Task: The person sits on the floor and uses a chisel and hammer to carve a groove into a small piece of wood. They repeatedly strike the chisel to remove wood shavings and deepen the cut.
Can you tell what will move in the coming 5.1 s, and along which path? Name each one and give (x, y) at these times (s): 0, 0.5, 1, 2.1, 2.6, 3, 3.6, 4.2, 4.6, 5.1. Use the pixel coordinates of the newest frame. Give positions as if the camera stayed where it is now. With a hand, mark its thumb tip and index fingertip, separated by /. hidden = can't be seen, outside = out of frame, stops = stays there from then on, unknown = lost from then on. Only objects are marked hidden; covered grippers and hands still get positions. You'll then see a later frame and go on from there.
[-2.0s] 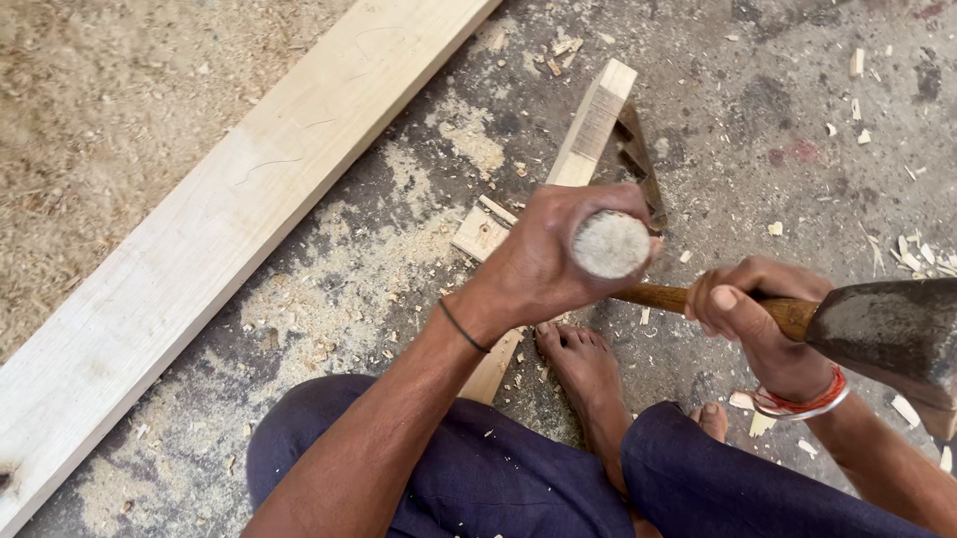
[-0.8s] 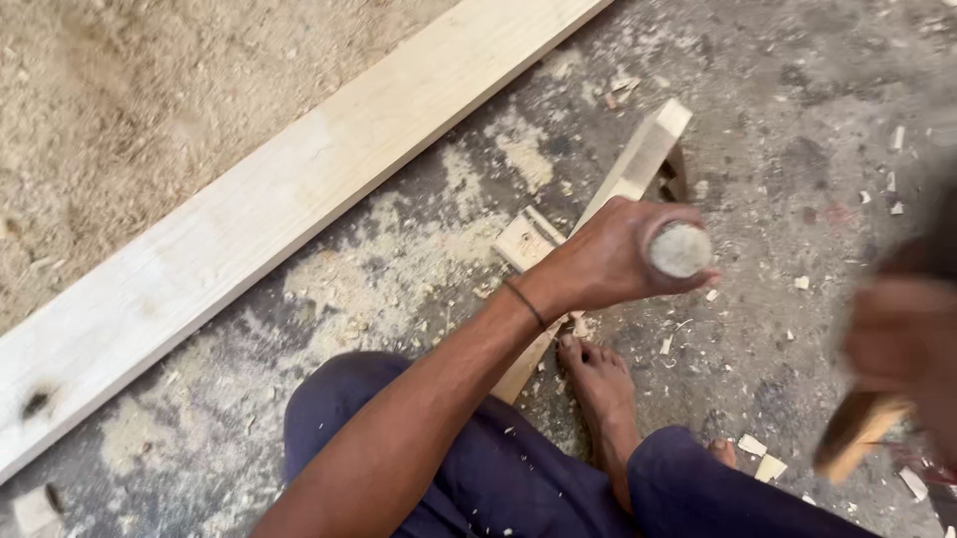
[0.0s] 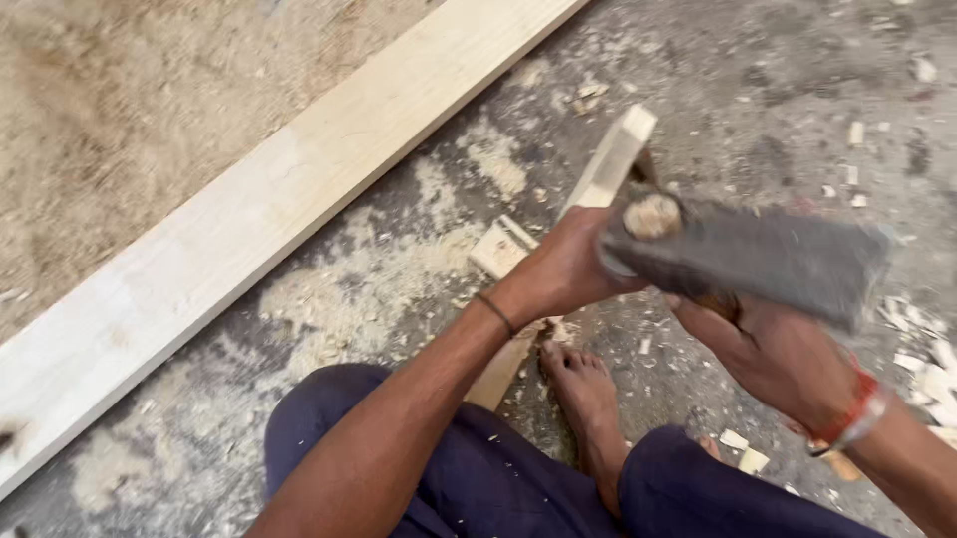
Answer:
narrow chisel with pale-topped handle: (644, 231) (650, 182) (606, 240) (606, 239) (617, 251) (621, 261) (633, 256) (643, 251) (630, 263) (625, 258)
adze hammer with wooden handle: (733, 291) (805, 338) (826, 351) (818, 353) (817, 355) (869, 351) (778, 276) (815, 251) (757, 275) (753, 273)
left hand: (667, 287)/(666, 237) (702, 192)/(682, 173) (651, 279)/(643, 252) (661, 273)/(644, 250) (668, 279)/(659, 252) (652, 294)/(654, 257) (665, 270)/(679, 231) (666, 287)/(679, 224) (664, 288)/(681, 225) (657, 293)/(660, 243)
right hand: (633, 311)/(649, 320) (764, 305)/(759, 339) (785, 313)/(780, 348) (775, 319)/(771, 357) (770, 330)/(767, 364) (582, 325)/(583, 330) (564, 346)/(571, 348) (580, 351)/(585, 353) (662, 288)/(663, 290) (689, 303)/(702, 298)

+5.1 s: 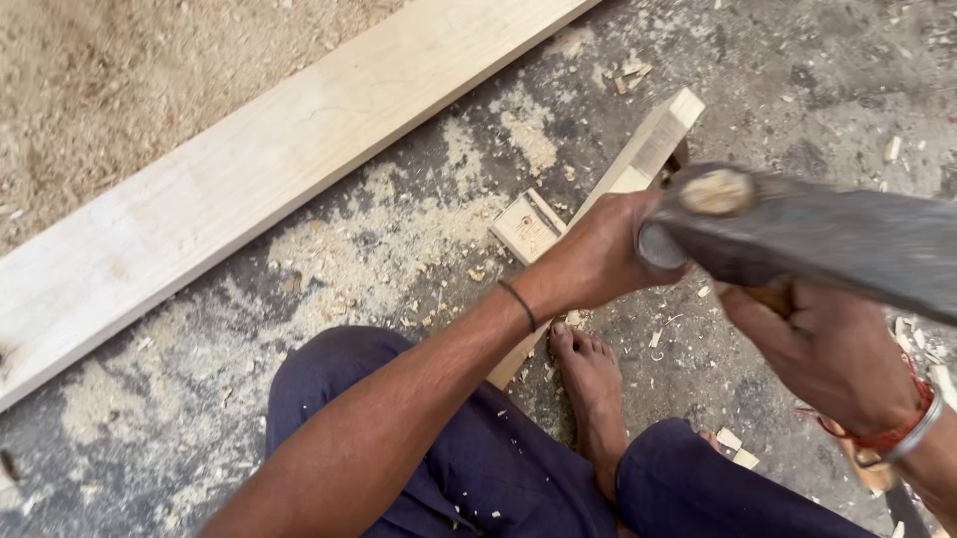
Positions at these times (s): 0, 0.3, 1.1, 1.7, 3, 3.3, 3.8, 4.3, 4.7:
narrow chisel with pale-topped handle: (658, 247) (684, 174) (668, 233) hidden (608, 164) (634, 195) (609, 232) (607, 219) (630, 174)
adze hammer with wooden handle: (785, 276) (835, 326) (823, 340) (779, 336) (613, 372) (609, 366) (606, 349) (601, 346) (597, 363)
left hand: (687, 286)/(697, 235) (722, 208)/(704, 183) (703, 265)/(700, 230) (687, 334)/(718, 277) (672, 167)/(632, 167) (670, 215)/(641, 192) (659, 232)/(642, 233) (648, 231)/(637, 221) (664, 181)/(653, 171)
right hand: (715, 300)/(726, 296) (776, 305)/(775, 322) (775, 310)/(776, 335) (740, 320)/(746, 320) (592, 383)/(603, 396) (591, 371)/(597, 384) (585, 351)/(586, 363) (581, 351)/(584, 362) (576, 358)/(581, 371)

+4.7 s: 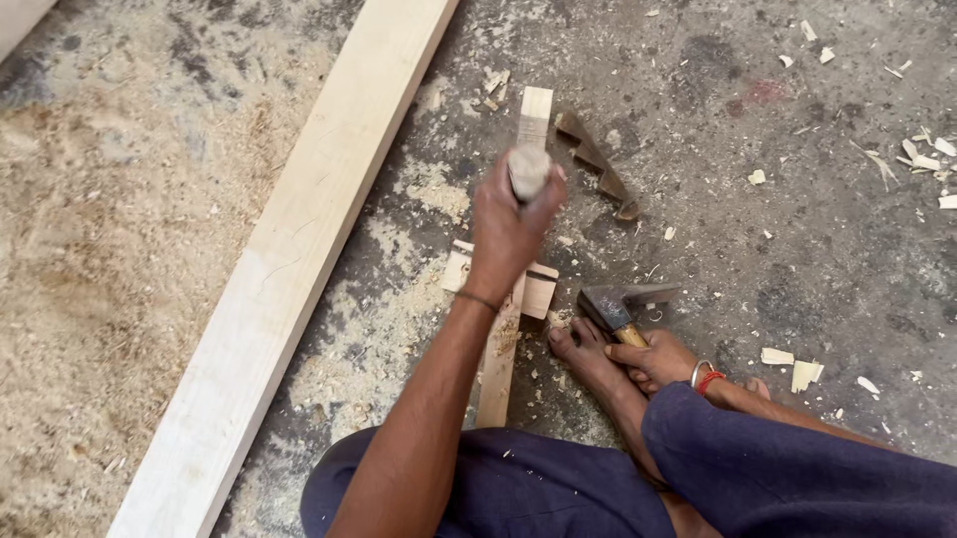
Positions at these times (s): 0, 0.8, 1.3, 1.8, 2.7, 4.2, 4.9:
narrow chisel with pale-topped handle: (526, 179) (518, 175) (489, 171) (541, 170) (542, 151) (533, 191) (556, 204)
adze hammer with wooden handle: (631, 336) (636, 345) (646, 344) (649, 344) hidden (651, 345) (655, 342)
left hand: (556, 169)/(547, 163) (555, 144)/(547, 144) (526, 150)/(530, 166) (576, 158)/(575, 169) (576, 140)/(567, 163) (549, 103)/(559, 154) (591, 214)/(571, 166)
right hand: (608, 342)/(620, 351) (614, 359)/(631, 373) (622, 356)/(639, 370) (629, 356)/(646, 370) unknown

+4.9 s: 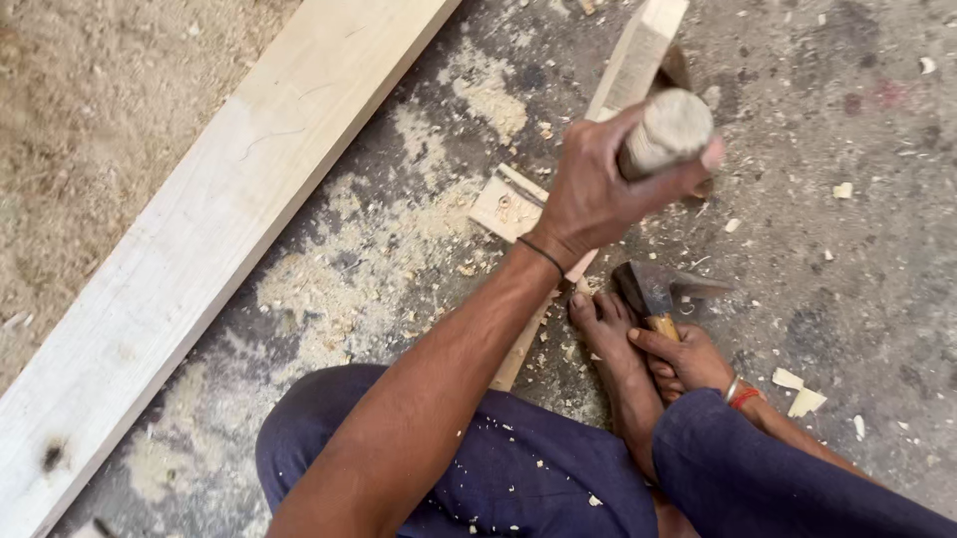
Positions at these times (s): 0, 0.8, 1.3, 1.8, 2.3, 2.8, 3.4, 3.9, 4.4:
narrow chisel with pale-topped handle: (652, 149) (641, 102) (623, 101) (633, 108) (624, 79) (612, 83) (502, 99) (504, 77) (448, 106)
adze hammer with wooden handle: (662, 327) (659, 325) (659, 327) (658, 327) (660, 330) (668, 330) (667, 324) (670, 327) (692, 321)
left hand: (703, 174)/(681, 107) (693, 114)/(669, 110) (666, 117)/(640, 132) (675, 107)/(655, 100) (663, 79)/(634, 83) (661, 23)/(608, 38) (514, 105)/(509, 57) (542, 88)/(539, 75) (567, 159)/(560, 140)
right hand: (634, 333)/(657, 351) (631, 334)/(652, 350) (631, 336)/(651, 352) (629, 334)/(647, 350) (631, 338)/(647, 353) (621, 340)/(636, 358) (616, 319)/(622, 330) (584, 279)/(594, 262) (573, 275)/(582, 265)

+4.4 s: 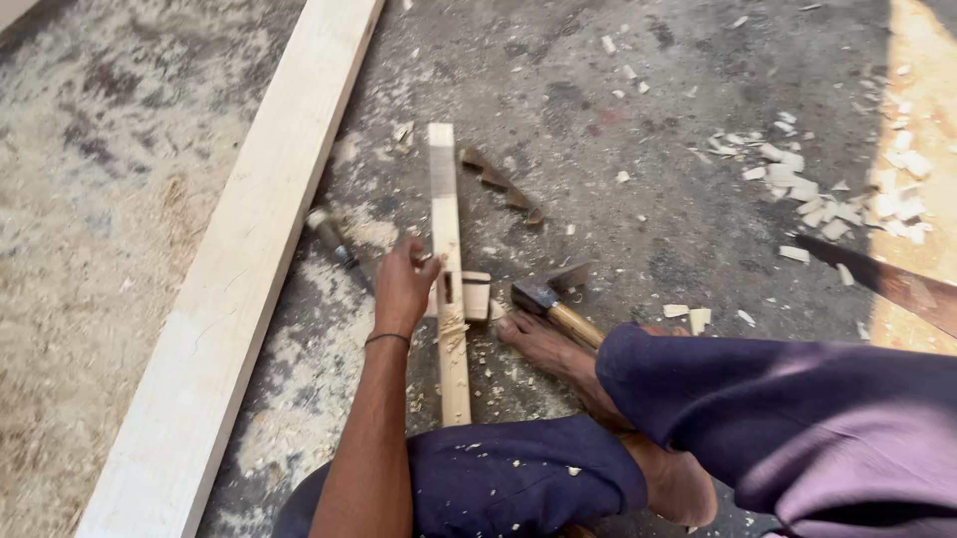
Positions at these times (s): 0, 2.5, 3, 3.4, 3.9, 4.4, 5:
wide chisel with reddish-brown handle: hidden outside outside (900, 260) (809, 270) (396, 239) (391, 281)
right hand: (496, 338)/(505, 328) (926, 294)/(942, 290) (645, 323)/(632, 301) (515, 350)/(490, 334) (738, 243)/(735, 224) (557, 247)/(545, 248) (524, 282)/(534, 305)

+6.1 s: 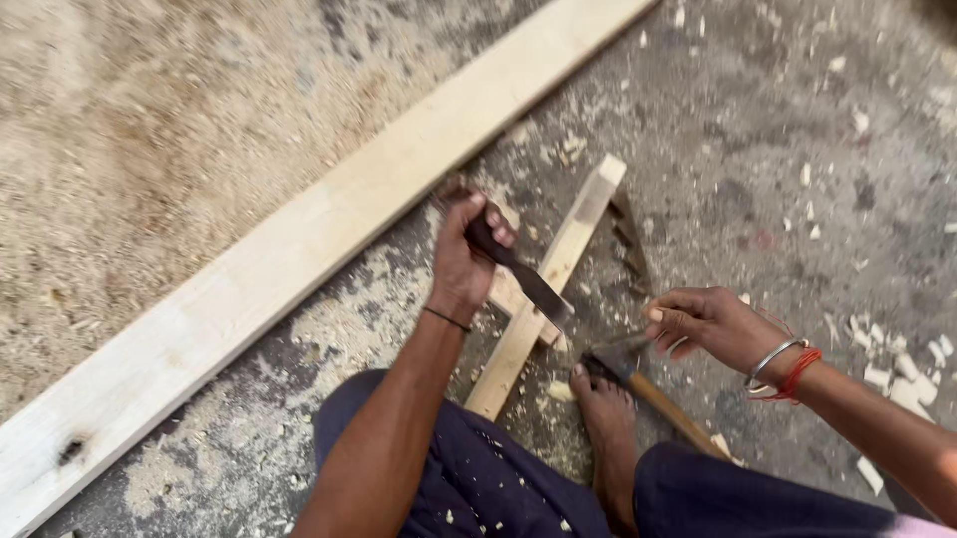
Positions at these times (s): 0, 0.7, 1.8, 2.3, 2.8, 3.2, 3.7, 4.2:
adze hammer with wooden handle: (658, 400) (635, 427) (627, 425) (625, 423) (626, 415) (727, 291) (719, 273) (789, 299)
wide chisel with reddish-brown handle: (508, 260) (544, 220) (547, 219) (550, 232) (567, 258) (585, 262) (592, 273) (622, 269)
left hand: (484, 198)/(487, 198) (588, 220)/(577, 240) (590, 223)/(577, 249) (598, 236)/(581, 237) (607, 270)/(598, 263) (622, 282)/(611, 252) (630, 304)/(626, 274) (646, 306)/(641, 261)
right hand: (654, 325)/(645, 322) (613, 410)/(606, 425) (602, 406)/(596, 418) (603, 408)/(594, 420) (615, 398)/(612, 414) (710, 302)/(690, 304) (668, 320)/(666, 307) (643, 333)/(649, 337)

